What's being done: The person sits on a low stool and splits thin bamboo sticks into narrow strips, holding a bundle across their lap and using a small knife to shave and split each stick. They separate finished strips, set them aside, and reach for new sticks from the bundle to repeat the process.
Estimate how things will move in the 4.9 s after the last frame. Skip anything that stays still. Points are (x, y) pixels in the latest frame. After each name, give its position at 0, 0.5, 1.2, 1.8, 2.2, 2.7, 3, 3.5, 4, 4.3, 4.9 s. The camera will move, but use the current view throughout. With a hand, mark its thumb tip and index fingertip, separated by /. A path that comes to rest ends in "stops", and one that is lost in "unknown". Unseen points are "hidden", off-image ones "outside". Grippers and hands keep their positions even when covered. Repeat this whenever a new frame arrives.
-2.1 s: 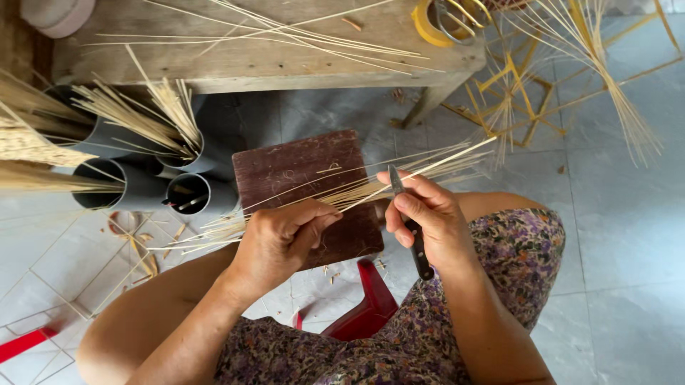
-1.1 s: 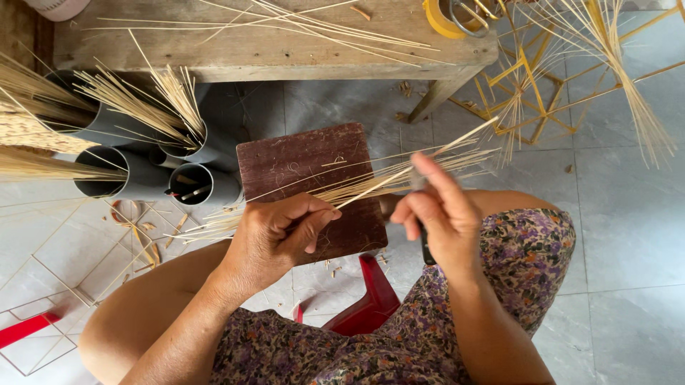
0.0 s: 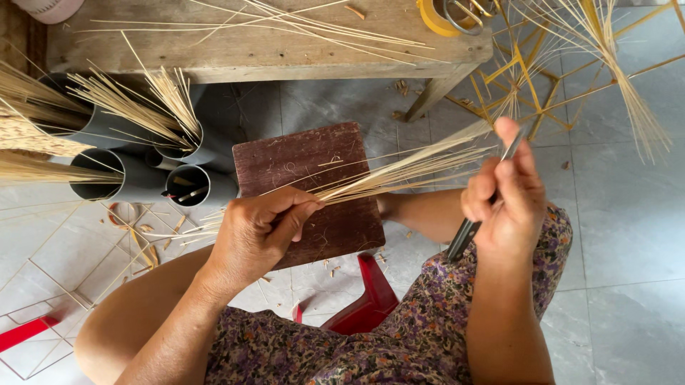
small black-handled knife: (487, 198) (429, 214) (504, 193) (470, 201) (516, 167) (399, 75) (407, 132) (389, 225) (381, 226) (382, 226) (432, 239)
thin bamboo stick: (319, 201) (323, 210) (293, 205) (327, 201) (313, 96) (269, 32) hidden hidden hidden hidden hidden
thin bamboo stick: hidden hidden hidden hidden hidden hidden hidden hidden (356, 124) (330, 180) (352, 242)
left hand: (312, 211)/(320, 205) (312, 220)/(321, 209) (284, 212)/(295, 206) (322, 212)/(323, 201) (205, 130)/(200, 123) (235, 145)/(228, 132) (267, 151)/(264, 145) (292, 175)/(294, 166) (291, 143)/(284, 142) (310, 188)/(307, 181) (221, 329)/(218, 314)
right hand: (502, 168)/(494, 128) (429, 188)/(413, 161) (525, 158)/(517, 133) (479, 168)/(470, 143) (540, 121)/(536, 101) (391, 16)/(384, 11) (395, 84)/(383, 78) (381, 198)/(366, 183) (370, 205)/(358, 185) (373, 207)/(363, 173) (430, 221)/(418, 181)

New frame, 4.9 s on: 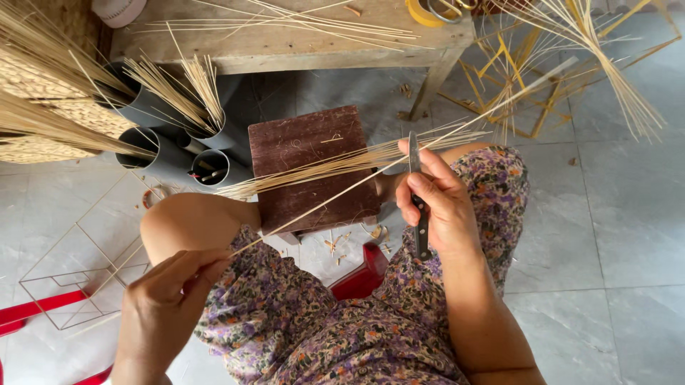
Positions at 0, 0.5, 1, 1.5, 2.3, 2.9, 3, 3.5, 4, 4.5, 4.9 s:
small black-handled knife: (417, 196) (398, 233) (489, 196) (409, 236) (510, 198) (398, 241) (415, 235) (504, 190) (408, 253) (392, 263) (396, 267)
thin bamboo stick: (342, 192) (355, 219) (342, 244) (350, 228) (434, 189) (387, 204) (420, 181) (376, 224) (439, 183) (388, 206) (402, 209)
left hand: (225, 262)/(223, 249) (335, 242)/(340, 231) (300, 275)/(308, 266) (327, 259)/(340, 252) (307, 261)/(315, 256) (327, 260)/(335, 254) (322, 266)/(330, 261) (277, 285)/(287, 281) (310, 272)/(322, 277) (352, 258)/(360, 246) (346, 269)/(351, 259)
right hand: (413, 177)/(404, 145) (389, 218)/(370, 188) (496, 178)/(485, 141) (418, 227)/(399, 183) (515, 173)/(505, 144) (387, 228)/(363, 214) (407, 217)/(383, 203) (512, 168)/(497, 142) (406, 239)/(381, 207) (381, 251)/(357, 227) (385, 253)/(360, 241)

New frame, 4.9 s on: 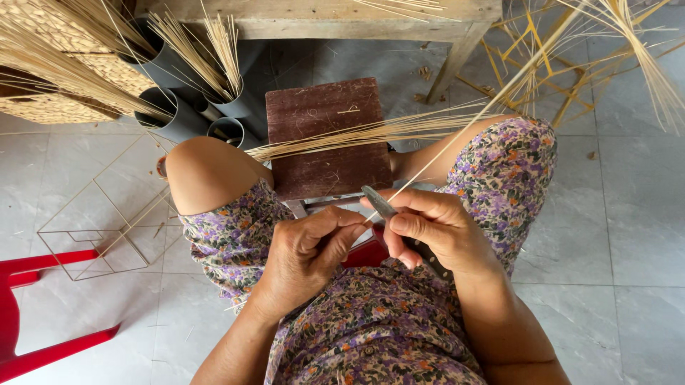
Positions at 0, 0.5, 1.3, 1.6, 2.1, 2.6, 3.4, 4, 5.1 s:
small black-handled knife: (407, 233) (427, 212) (411, 223) (437, 203) (409, 222) (432, 210) (553, 158) (429, 200) (391, 239)
thin bamboo stick: (417, 174) (414, 177) (407, 180) (399, 201) (408, 181) (380, 212) (334, 243) (353, 216) (133, 214)
left hand: (358, 230)/(363, 220) (340, 241)/(345, 236) (375, 216)/(375, 203) (375, 224)/(374, 219) (366, 222)/(367, 212) (354, 236)/(352, 234) (321, 251)/(324, 249) (336, 230)/(341, 226) (32, 157)/(51, 156)
right hand: (397, 218)/(373, 205) (419, 194)/(395, 179) (402, 206)/(381, 192) (436, 182)/(414, 169) (401, 216)/(380, 192) (428, 194)/(405, 178) (570, 132)/(556, 114) (421, 181)/(397, 166) (378, 225)/(350, 227)

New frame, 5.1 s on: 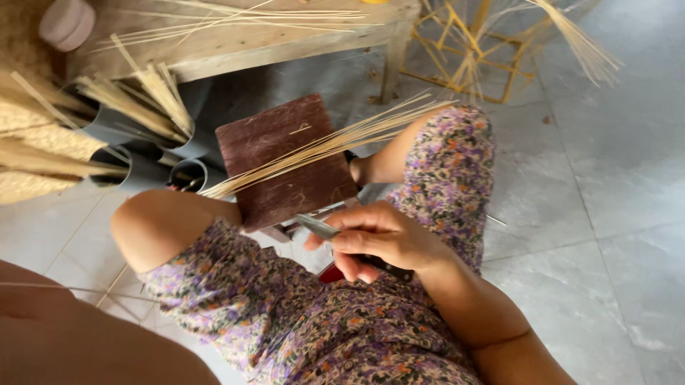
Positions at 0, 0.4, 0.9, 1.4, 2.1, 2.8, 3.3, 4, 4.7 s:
small black-handled knife: (355, 249) (370, 251) (360, 228) (366, 222) (404, 184) (359, 223) (362, 230) (379, 209) (364, 229)
thin bamboo stick: (75, 289) (225, 230) (343, 184) (374, 155) (381, 148) (375, 153) (361, 161) (364, 165) (359, 174)
left hand: outside outside (260, 225)/(258, 216) (300, 225)/(298, 209) (281, 255)/(286, 252) (293, 238)/(292, 230) (312, 233)/(317, 227) (291, 255)/(293, 251) (318, 233)/(323, 221)
right hand: (339, 238)/(314, 246) (357, 243)/(330, 246) (347, 216)/(327, 180) (354, 210)/(334, 179) (396, 165)/(376, 141) (346, 217)/(326, 186) (349, 220)/(325, 192) (365, 194)/(342, 175) (350, 218)/(325, 200)

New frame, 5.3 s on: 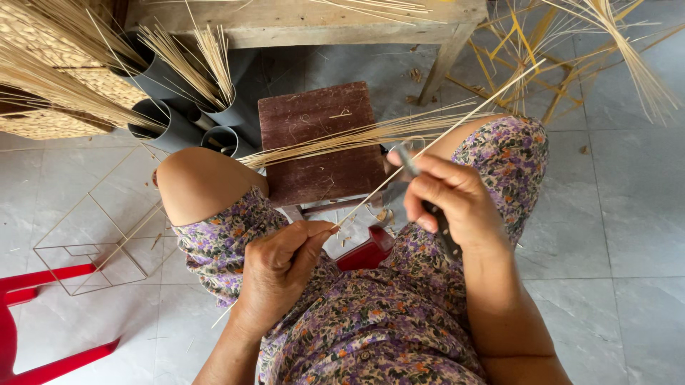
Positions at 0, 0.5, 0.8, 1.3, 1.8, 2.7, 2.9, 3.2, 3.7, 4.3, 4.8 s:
small black-handled knife: (428, 201) (412, 213) (436, 198) (539, 160) (395, 206) (471, 165) (494, 162) (477, 179) (476, 194) (423, 230) (425, 225)
thin bamboo stick: (378, 190) (338, 226) (339, 222) (300, 230) (330, 211) (323, 198) (253, 134) (403, 44) (320, 6) hidden hidden
left hand: (322, 236)/(327, 229) (348, 224)/(355, 212) (343, 221)/(351, 216) (313, 217)/(322, 213) (331, 211)/(339, 206) (340, 183)/(343, 174) (332, 130)/(343, 110) (404, 60)/(425, 33) (340, 35)/(343, 8) (344, 148)/(346, 146) (344, 109)/(349, 109)
right hand: (423, 178)/(403, 155) (405, 194)/(384, 172) (426, 175)/(406, 156) (570, 119)/(562, 85) (378, 189)/(359, 164) (479, 139)/(463, 121) (500, 138)/(498, 113) (480, 155)/(476, 133) (479, 173)/(465, 166) (407, 232)/(400, 221) (411, 210)/(403, 198)

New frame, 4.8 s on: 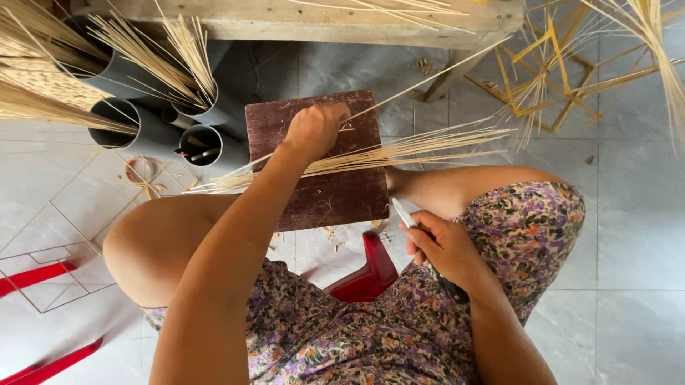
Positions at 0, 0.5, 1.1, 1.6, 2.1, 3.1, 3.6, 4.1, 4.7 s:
small black-handled knife: (425, 248) (404, 245) (424, 263) (424, 298) (427, 299) (417, 293) (414, 286) (408, 298) (424, 284)
thin bamboo stick: (348, 119) (373, 126) (375, 205) (408, 219) (462, 237) (441, 226) (436, 233) (441, 226) (439, 227)
left hand: (344, 113)/(349, 112) (363, 133)/(376, 121) (345, 238)/(350, 235) (358, 272)/(364, 269) (373, 295)/(377, 288) (343, 288)/(358, 296) (358, 282)/(359, 270) (366, 289)/(378, 274) (352, 296)/(364, 286)
right hand: (411, 231)/(403, 215) (388, 241)/(378, 221) (407, 246)/(389, 212) (413, 281)/(390, 234) (415, 285)/(388, 255) (416, 288)/(388, 246) (400, 273)/(383, 240) (395, 284)/(373, 251) (410, 268)/(386, 248)

